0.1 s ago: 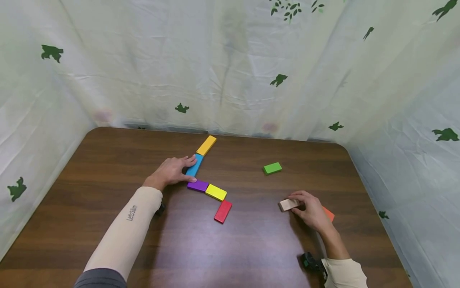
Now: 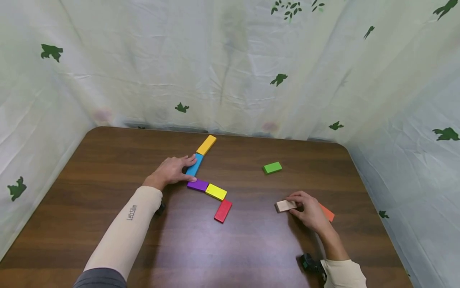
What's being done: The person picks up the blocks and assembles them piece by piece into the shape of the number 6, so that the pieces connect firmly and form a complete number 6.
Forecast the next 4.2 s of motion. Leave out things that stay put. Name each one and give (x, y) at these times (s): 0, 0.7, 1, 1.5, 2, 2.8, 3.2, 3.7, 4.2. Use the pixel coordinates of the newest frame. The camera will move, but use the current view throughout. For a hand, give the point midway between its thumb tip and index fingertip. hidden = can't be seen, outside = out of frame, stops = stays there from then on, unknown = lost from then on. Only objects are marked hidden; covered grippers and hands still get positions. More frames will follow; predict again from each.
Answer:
beige wooden block: (286, 206) (256, 225) (245, 232) (224, 244) (208, 248) (195, 216) (197, 214) stops
right hand: (281, 206) (253, 224) (242, 233) (220, 245) (201, 248) (188, 218) (189, 214) (197, 214) (199, 215)

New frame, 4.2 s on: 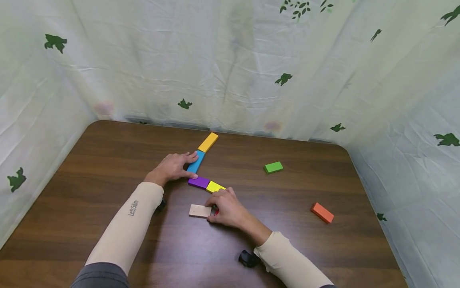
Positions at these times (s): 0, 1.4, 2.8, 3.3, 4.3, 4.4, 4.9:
red-orange block: (323, 213) (323, 213) (323, 213) (323, 213) (323, 213) (322, 212) (307, 210)
right hand: (200, 212) (197, 218) (213, 205) (283, 191) (315, 213) (314, 213) (300, 211)

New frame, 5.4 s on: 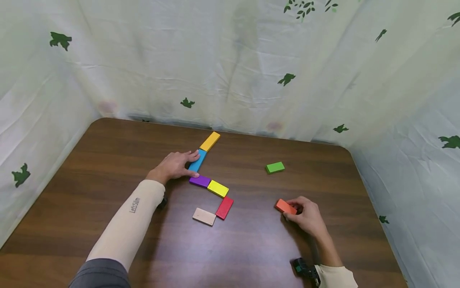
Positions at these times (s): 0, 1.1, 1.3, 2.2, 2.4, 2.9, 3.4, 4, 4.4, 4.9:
red-orange block: (286, 208) (247, 199) (237, 197) (195, 198) (191, 196) (184, 196) stops
right hand: (280, 209) (239, 201) (229, 199) (189, 198) (185, 197) (179, 198) (177, 201) (179, 203) stops

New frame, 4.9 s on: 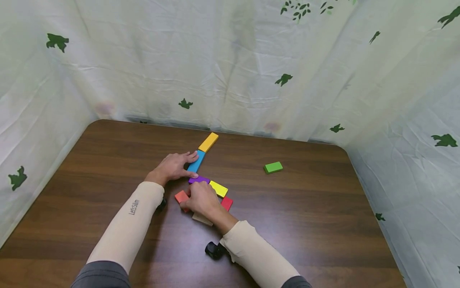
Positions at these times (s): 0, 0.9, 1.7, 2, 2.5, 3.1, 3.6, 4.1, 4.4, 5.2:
right hand: (180, 204) (180, 204) (180, 204) (180, 200) (182, 195) (177, 201) (175, 202) (175, 203) (176, 203) (180, 200)

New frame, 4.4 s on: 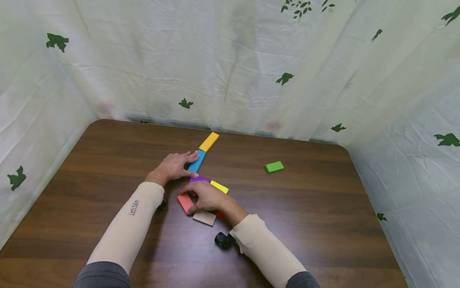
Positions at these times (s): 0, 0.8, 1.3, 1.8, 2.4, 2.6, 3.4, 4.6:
right hand: (176, 203) (180, 200) (234, 168) (272, 160) (272, 165) (271, 165) (269, 166) (263, 170)

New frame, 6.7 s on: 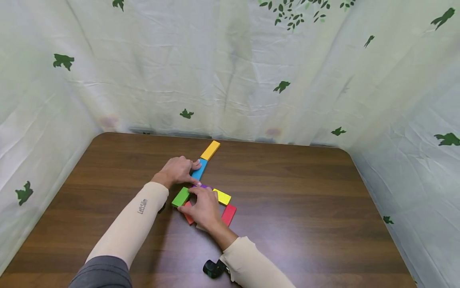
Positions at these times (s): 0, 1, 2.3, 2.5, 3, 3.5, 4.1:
right hand: (177, 199) (176, 197) (201, 192) (204, 193) (209, 195) (212, 196) (213, 197)

